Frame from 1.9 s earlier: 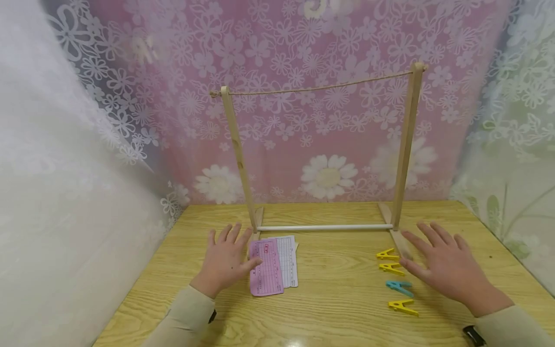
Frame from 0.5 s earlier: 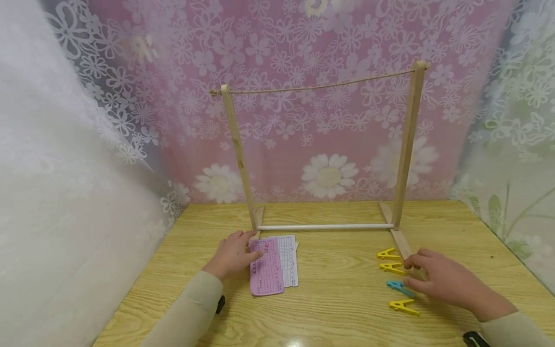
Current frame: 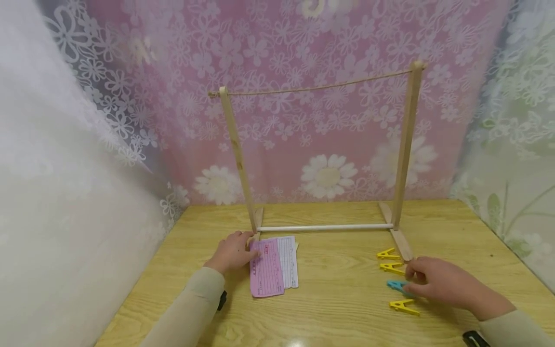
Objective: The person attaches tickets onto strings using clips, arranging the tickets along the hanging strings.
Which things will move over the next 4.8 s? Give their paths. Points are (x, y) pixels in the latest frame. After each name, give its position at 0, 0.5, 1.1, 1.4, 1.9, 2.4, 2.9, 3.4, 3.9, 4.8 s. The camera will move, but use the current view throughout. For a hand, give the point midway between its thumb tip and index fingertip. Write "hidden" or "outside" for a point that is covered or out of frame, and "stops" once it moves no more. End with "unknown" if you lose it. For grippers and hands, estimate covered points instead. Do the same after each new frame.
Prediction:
pink paper ticket: (267, 268) (267, 268) (266, 268) (266, 268) (264, 267) (264, 267) (266, 267) (269, 266) (274, 266) (283, 254)
blue plastic clip: (398, 286) (399, 286) (399, 286) (399, 286) (400, 284) (402, 279) (400, 278) (394, 271) (389, 259) (387, 230)
left hand: (264, 241) (264, 247) (261, 252) (261, 253) (259, 254) (256, 253) (259, 250) (261, 249) (267, 248) (276, 239)
right hand: (409, 284) (411, 289) (411, 288) (411, 287) (412, 287) (410, 278) (406, 275) (399, 267) (394, 253) (394, 225)

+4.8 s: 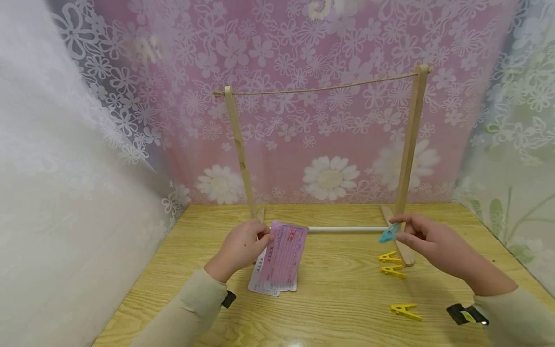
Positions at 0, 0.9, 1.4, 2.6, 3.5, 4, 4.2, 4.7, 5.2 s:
pink paper ticket: (284, 254) (299, 228) (311, 203) (359, 156) (382, 128) (384, 129) (384, 128) (382, 121) (382, 123)
blue plastic clip: (390, 232) (386, 173) (389, 138) (402, 75) (395, 83) (395, 82) (394, 80) stops
left hand: (278, 240) (291, 217) (302, 193) (346, 146) (371, 120) (375, 118) (374, 117) (373, 120) (364, 130)
right hand: (397, 228) (393, 167) (396, 131) (413, 62) (403, 71) (400, 74) (398, 73) (403, 69) (399, 84)

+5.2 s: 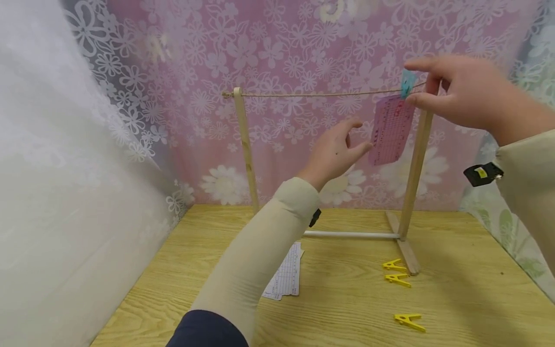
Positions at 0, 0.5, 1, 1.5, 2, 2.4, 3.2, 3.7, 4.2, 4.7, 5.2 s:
left hand: (373, 135) (353, 150) (335, 166) (319, 185) (306, 206) (296, 220) (286, 243) (286, 246) (286, 248) (285, 253) (282, 257)
right hand: (411, 90) (406, 109) (402, 135) (396, 173) (398, 201) (403, 216) (410, 254) (409, 271) (407, 277) (406, 282) (405, 283)

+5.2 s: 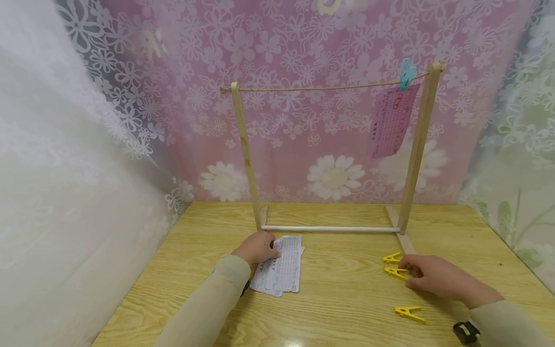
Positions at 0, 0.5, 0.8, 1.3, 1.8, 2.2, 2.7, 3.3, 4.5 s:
white paper ticket: (286, 264) (285, 262) (285, 260) (289, 260) (294, 261) (300, 262) (309, 249) (309, 231) (324, 189)
yellow plastic clip: (396, 273) (397, 273) (398, 274) (398, 271) (396, 266) (395, 257) (397, 239) (393, 213) (381, 153)
left hand: (282, 253) (278, 248) (278, 245) (283, 244) (289, 242) (295, 240) (303, 233) (301, 218) (311, 177)
right hand: (405, 277) (404, 276) (406, 276) (403, 270) (399, 262) (401, 252) (402, 240) (401, 211) (388, 152)

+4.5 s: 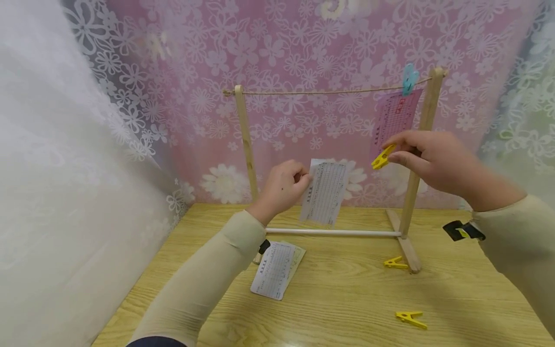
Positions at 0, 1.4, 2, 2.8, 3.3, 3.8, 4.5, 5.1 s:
white paper ticket: (326, 192) (345, 141) (352, 136) stops
yellow plastic clip: (383, 157) (365, 86) stops
left hand: (313, 180) (333, 131) (340, 125) (343, 129) (338, 134) (329, 144) (315, 172) (294, 202)
right hand: (390, 156) (371, 77) (368, 83) (367, 79) (373, 82) (377, 91) (387, 143) (395, 196)

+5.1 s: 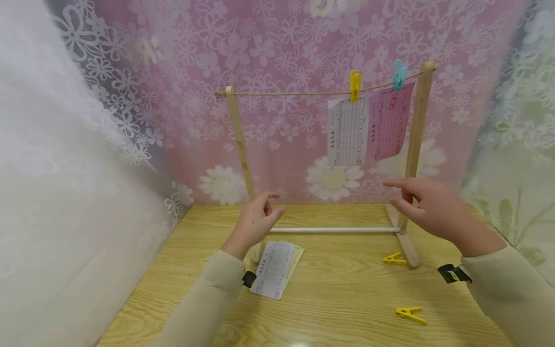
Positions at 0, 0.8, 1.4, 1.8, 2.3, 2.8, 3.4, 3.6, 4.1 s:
white paper ticket: (272, 270) (272, 270) (272, 270) (273, 271) (275, 270) (277, 269) (282, 267) (283, 265) (286, 259)
yellow plastic clip: (395, 258) (395, 258) (395, 258) (395, 258) (395, 258) (392, 259) (390, 261) (389, 257) (385, 248)
left hand: (290, 202) (280, 237) (276, 245) (276, 251) (272, 255) (276, 251) (281, 247) (282, 245) (285, 237)
right hand: (390, 193) (402, 240) (405, 254) (402, 259) (404, 258) (403, 259) (401, 261) (400, 256) (391, 244)

